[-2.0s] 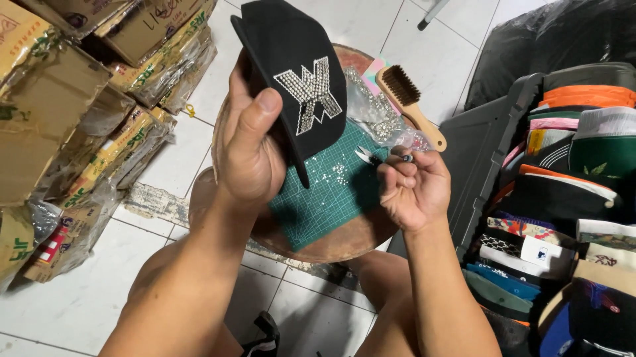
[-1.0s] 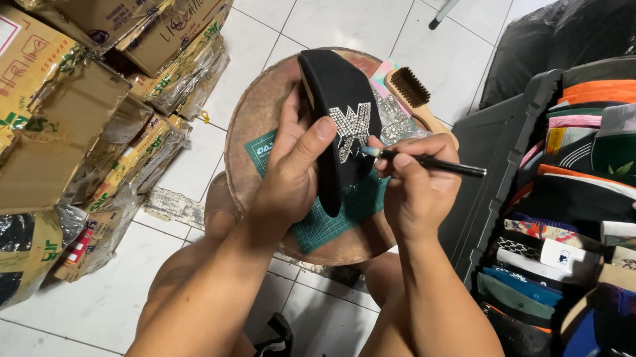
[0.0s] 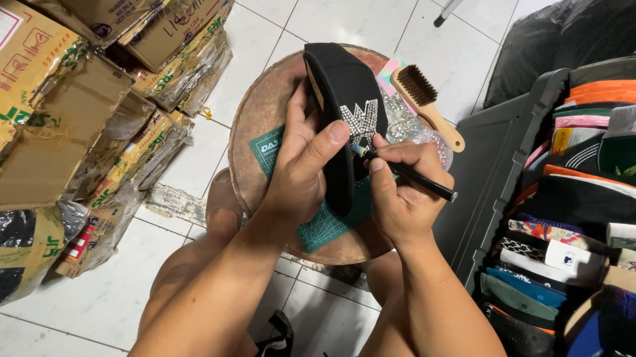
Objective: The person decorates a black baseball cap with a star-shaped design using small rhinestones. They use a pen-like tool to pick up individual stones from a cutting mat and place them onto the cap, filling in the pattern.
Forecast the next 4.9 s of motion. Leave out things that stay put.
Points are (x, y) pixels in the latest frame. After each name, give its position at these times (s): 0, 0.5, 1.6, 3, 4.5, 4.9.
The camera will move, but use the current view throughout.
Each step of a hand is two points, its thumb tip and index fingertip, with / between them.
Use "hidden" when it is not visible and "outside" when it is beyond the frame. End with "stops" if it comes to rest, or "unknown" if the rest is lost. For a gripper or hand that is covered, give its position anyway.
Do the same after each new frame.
black baseball cap with rhinestone design: (346, 113) (347, 114) (347, 114) (287, 76) (304, 90) (337, 111)
black rhinestone picker pen: (403, 173) (411, 169) (405, 172) (401, 157) (426, 154) (430, 153)
left hand: (338, 132)/(323, 72) (340, 134)/(323, 73) (341, 135)/(324, 73) (256, 77)/(254, 27) (283, 93)/(283, 40) (320, 114)/(321, 64)
right hand: (375, 161)/(384, 161) (381, 157)/(392, 158) (375, 162)/(387, 161) (383, 161)/(384, 154) (417, 152)/(419, 154) (417, 151)/(421, 148)

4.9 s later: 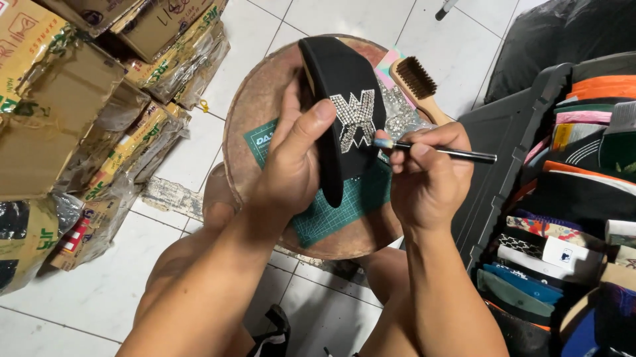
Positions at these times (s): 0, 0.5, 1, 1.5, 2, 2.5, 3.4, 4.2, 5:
black baseball cap with rhinestone design: (342, 107) (349, 108) (351, 109) (352, 110) (352, 111) (327, 97) (304, 78) (312, 83) (355, 116)
black rhinestone picker pen: (435, 151) (413, 167) (408, 169) (411, 169) (407, 172) (475, 151) (383, 168) (428, 156) (424, 168)
left hand: (325, 109)/(325, 58) (340, 130)/(328, 66) (347, 136)/(325, 68) (346, 136)/(328, 69) (348, 137)/(326, 69) (315, 106)/(314, 53) (287, 86)/(279, 30) (301, 95)/(290, 33) (347, 137)/(334, 73)
right hand: (422, 149)/(426, 145) (385, 156)/(394, 157) (380, 159)/(391, 161) (382, 157)/(396, 159) (378, 162)/(387, 163) (464, 143)/(473, 132) (372, 171)/(372, 167) (415, 158)/(418, 153) (400, 158)/(411, 158)

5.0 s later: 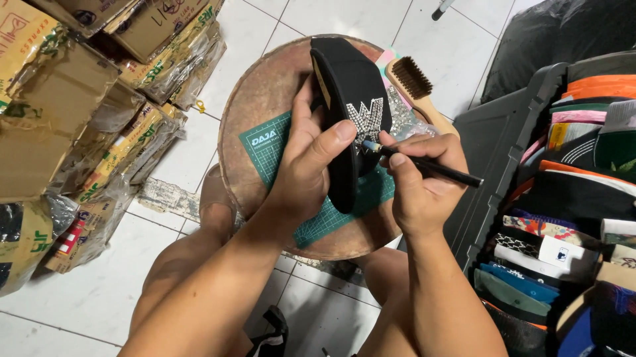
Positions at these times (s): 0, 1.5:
right hand: (397, 154)/(408, 154) (381, 155)/(394, 158)

